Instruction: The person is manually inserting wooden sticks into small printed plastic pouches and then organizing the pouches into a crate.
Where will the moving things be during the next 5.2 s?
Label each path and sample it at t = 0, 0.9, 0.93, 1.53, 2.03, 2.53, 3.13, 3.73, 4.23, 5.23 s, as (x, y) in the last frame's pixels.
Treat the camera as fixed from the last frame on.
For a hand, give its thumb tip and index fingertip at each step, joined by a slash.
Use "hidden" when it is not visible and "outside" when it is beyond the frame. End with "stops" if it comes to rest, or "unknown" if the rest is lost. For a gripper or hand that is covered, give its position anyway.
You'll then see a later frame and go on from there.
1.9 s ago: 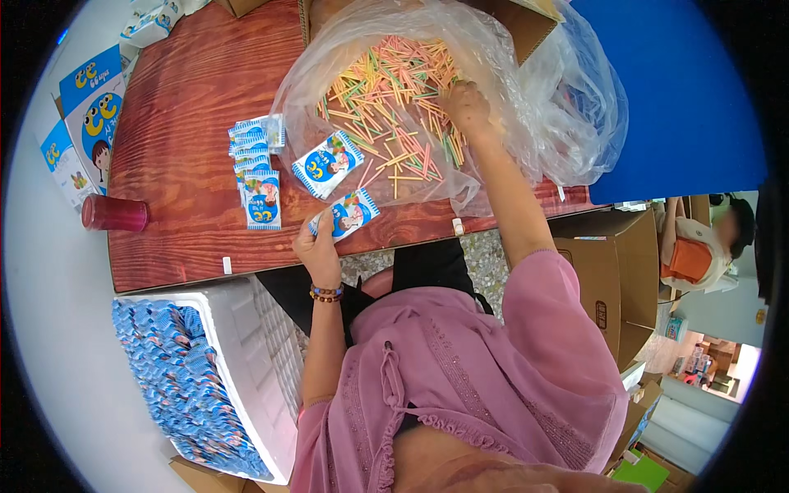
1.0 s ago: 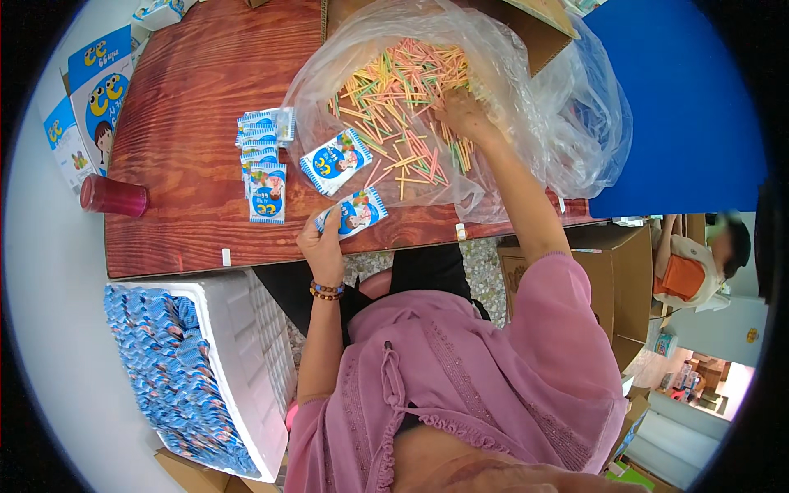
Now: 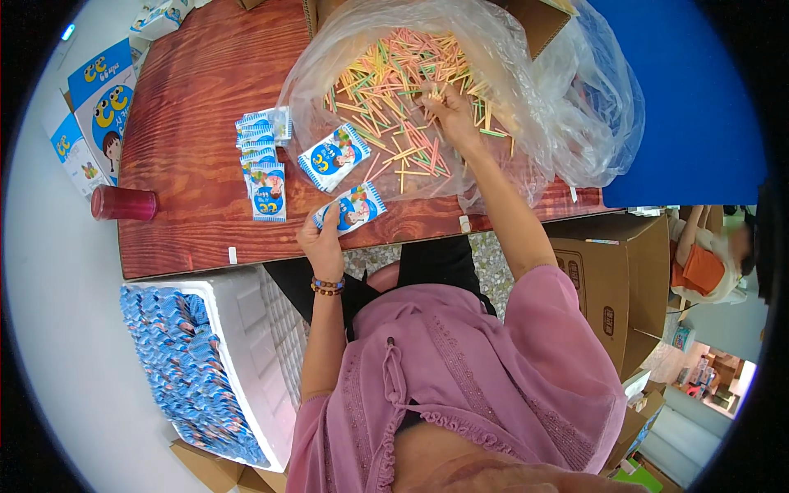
blue and white printed pouch: (351, 210) (344, 209) (343, 210) (365, 172) (357, 170) (350, 181) (328, 171) (309, 179) (270, 193) (266, 197)
bunch of colored sticks: (434, 94) (421, 102) (422, 103) (436, 103) (408, 146) (381, 152) hidden hidden hidden hidden
left hand: (333, 207)/(336, 204) (325, 207)/(331, 204) (324, 207)/(331, 204) (336, 174)/(346, 168) (335, 175)/(347, 171) (328, 178)/(339, 167) (310, 180)/(322, 157) (299, 188)/(295, 174) (277, 209)/(250, 203) (280, 202)/(248, 198)
right hand: (426, 99)/(422, 89) (421, 104)/(420, 94) (421, 106)/(419, 97) (433, 95)/(422, 90) (401, 143)/(399, 131) (373, 153)/(359, 135) (350, 172)/(341, 151) (317, 174)/(312, 168) (275, 181)/(285, 181) (349, 112)/(347, 109)

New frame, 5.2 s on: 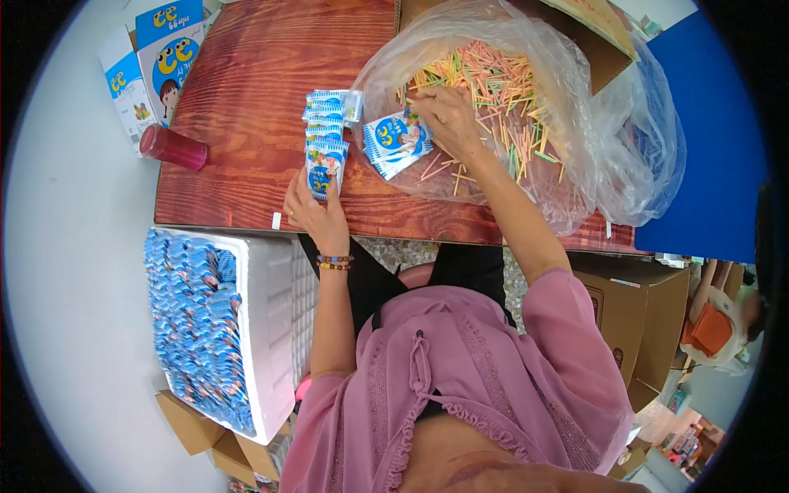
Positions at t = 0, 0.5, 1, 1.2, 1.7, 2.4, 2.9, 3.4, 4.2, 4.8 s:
blue and white printed pouch: (396, 133) (399, 143) (401, 163) (398, 165) (417, 173) (421, 199) stops
bunch of colored sticks: hidden hidden hidden hidden hidden hidden hidden hidden (521, 57) (486, 108)
left hand: (337, 179)/(306, 168) (383, 141)/(382, 137) (380, 156)/(385, 152) (372, 161)/(381, 158) (388, 171)/(401, 170) (400, 201)/(405, 202) (401, 204)/(405, 205) (400, 205)/(403, 206) (403, 201)/(407, 202) (402, 200)/(406, 199)
right hand: (421, 109)/(419, 106) (414, 141)/(407, 128) (419, 152)/(418, 157) (436, 147)/(431, 147) (434, 188)/(422, 176) (533, 65)/(533, 56) (539, 69)/(531, 53) (544, 63)/(528, 56) (514, 63)/(516, 62) (484, 113)/(481, 104)

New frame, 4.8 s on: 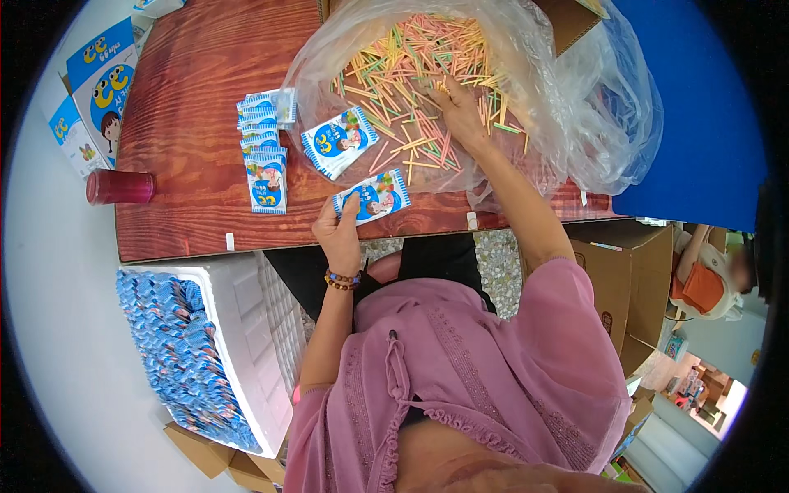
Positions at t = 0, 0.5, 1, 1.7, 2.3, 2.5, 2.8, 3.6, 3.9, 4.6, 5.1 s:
blue and white printed pouch: (374, 197) (358, 181) (350, 175) (332, 177) (328, 184) (329, 182) (332, 180) (326, 178) (318, 184) (351, 176) (334, 196)
bunch of colored sticks: (434, 84) (442, 97) (404, 133) (348, 150) hidden hidden hidden hidden hidden hidden hidden
single colored stick: hidden hidden hidden hidden hidden hidden (437, 80) (349, 146) hidden hidden hidden
left hand: (353, 199)/(357, 196) (333, 183)/(345, 176) (324, 178)/(339, 167) (310, 178)/(325, 164) (309, 186)/(322, 173) unknown
right hand: (432, 90)/(427, 80) (441, 87)/(422, 85) (413, 120)/(394, 107) (361, 155)/(353, 123) (441, 98)/(443, 95) (444, 91)/(444, 88) (432, 90)/(433, 90) (349, 157)/(344, 151) (346, 172)/(337, 163) (367, 174)/(367, 162) (351, 180)/(346, 176)

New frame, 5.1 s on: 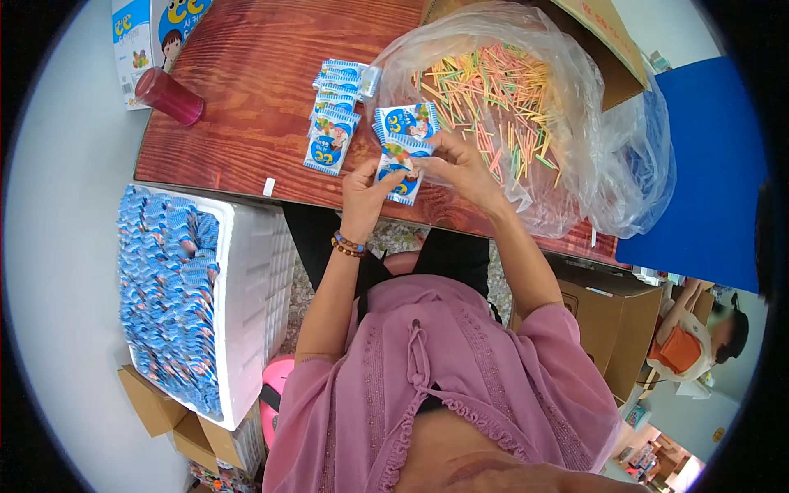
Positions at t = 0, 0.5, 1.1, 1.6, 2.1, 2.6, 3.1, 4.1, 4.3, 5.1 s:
blue and white printed pouch: (401, 169) (328, 149) stops
blue and white printed pouch: (407, 122) (407, 122) (409, 122) (413, 117) (420, 150) (413, 154) (407, 157) (414, 184) stops
left hand: (401, 174)/(400, 159) (336, 163)/(308, 142) (341, 164)/(306, 142) (358, 154)/(321, 131) (401, 151)/(402, 146) (394, 152)/(397, 147) (380, 154)/(389, 154) (388, 181)/(393, 179) stops
right hand: (420, 159)/(415, 155) (341, 143)/(351, 146) (422, 110)/(424, 107) (433, 100)/(428, 104) (432, 145)/(431, 146) (429, 148)/(432, 153) (454, 147)/(448, 151) (455, 65)/(456, 58) (446, 51)/(449, 34) (487, 80)/(490, 67)

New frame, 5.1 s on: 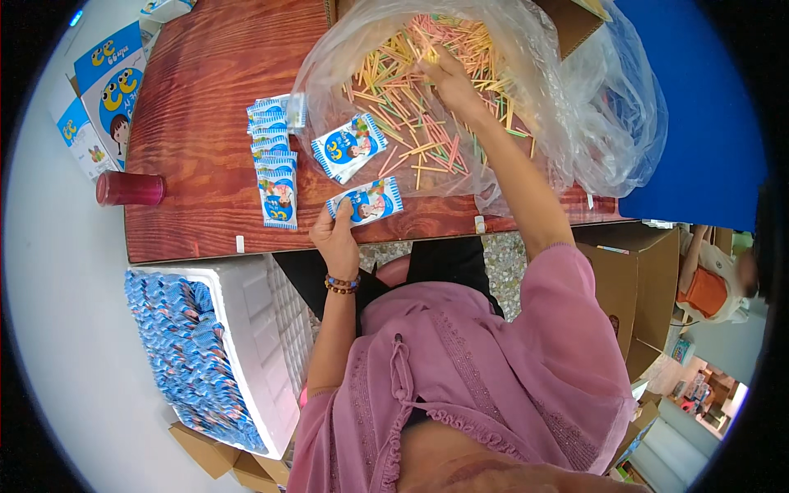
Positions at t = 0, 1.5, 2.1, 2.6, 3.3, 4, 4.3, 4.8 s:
blue and white printed pouch: (366, 202) (364, 170) (341, 173) (330, 182) (317, 184) (281, 211) (279, 203) (282, 201)
bunch of colored sticks: (427, 54) (410, 151) (360, 151) (348, 161) hidden hidden hidden hidden
left hand: (343, 204)/(349, 198) (341, 176)/(355, 170) (316, 181)/(333, 183) (309, 186)/(326, 183) (301, 195)/(312, 175) (279, 226)/(261, 219) (299, 217)/(272, 210) (302, 214)/(269, 209)
right hand: (421, 63)/(422, 46) (409, 151)/(397, 145) (392, 156)/(382, 151) (378, 143)/(370, 135) (341, 181)/(334, 161) (289, 189)/(298, 191) (299, 182)/(299, 172) (361, 122)/(367, 117)

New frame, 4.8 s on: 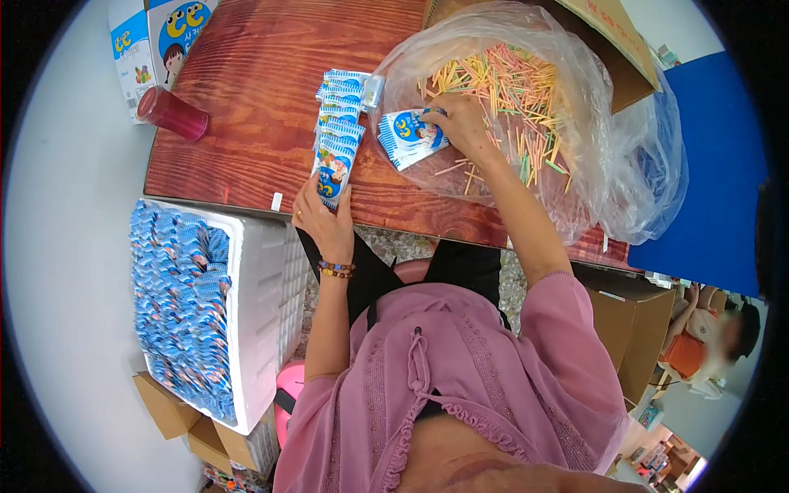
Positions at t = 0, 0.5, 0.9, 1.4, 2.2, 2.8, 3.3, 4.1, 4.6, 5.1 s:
blue and white printed pouch: (413, 129) (407, 127) (422, 160) (411, 166) (431, 169) (441, 174) (426, 193) (432, 196) (425, 194) (425, 193)
bunch of colored sticks: hidden hidden hidden hidden hidden hidden hidden hidden (540, 74) (514, 110)
left hand: (348, 189)/(316, 175) (370, 163)/(339, 146) (404, 151)/(403, 145) (398, 162)/(399, 156) (399, 163)/(410, 164) (402, 163)/(418, 168) (396, 188)/(407, 192) (404, 190)/(414, 197) (396, 188)/(405, 197) (396, 189)/(405, 191)
right hand: (425, 120)/(431, 117) (432, 114)/(427, 122) (433, 142)/(430, 142) (432, 158)/(430, 156) (443, 184)/(438, 168) (451, 198)/(441, 180) (510, 112)/(504, 107) (557, 84)/(552, 75) (539, 82)/(537, 69) (510, 111)/(505, 102)

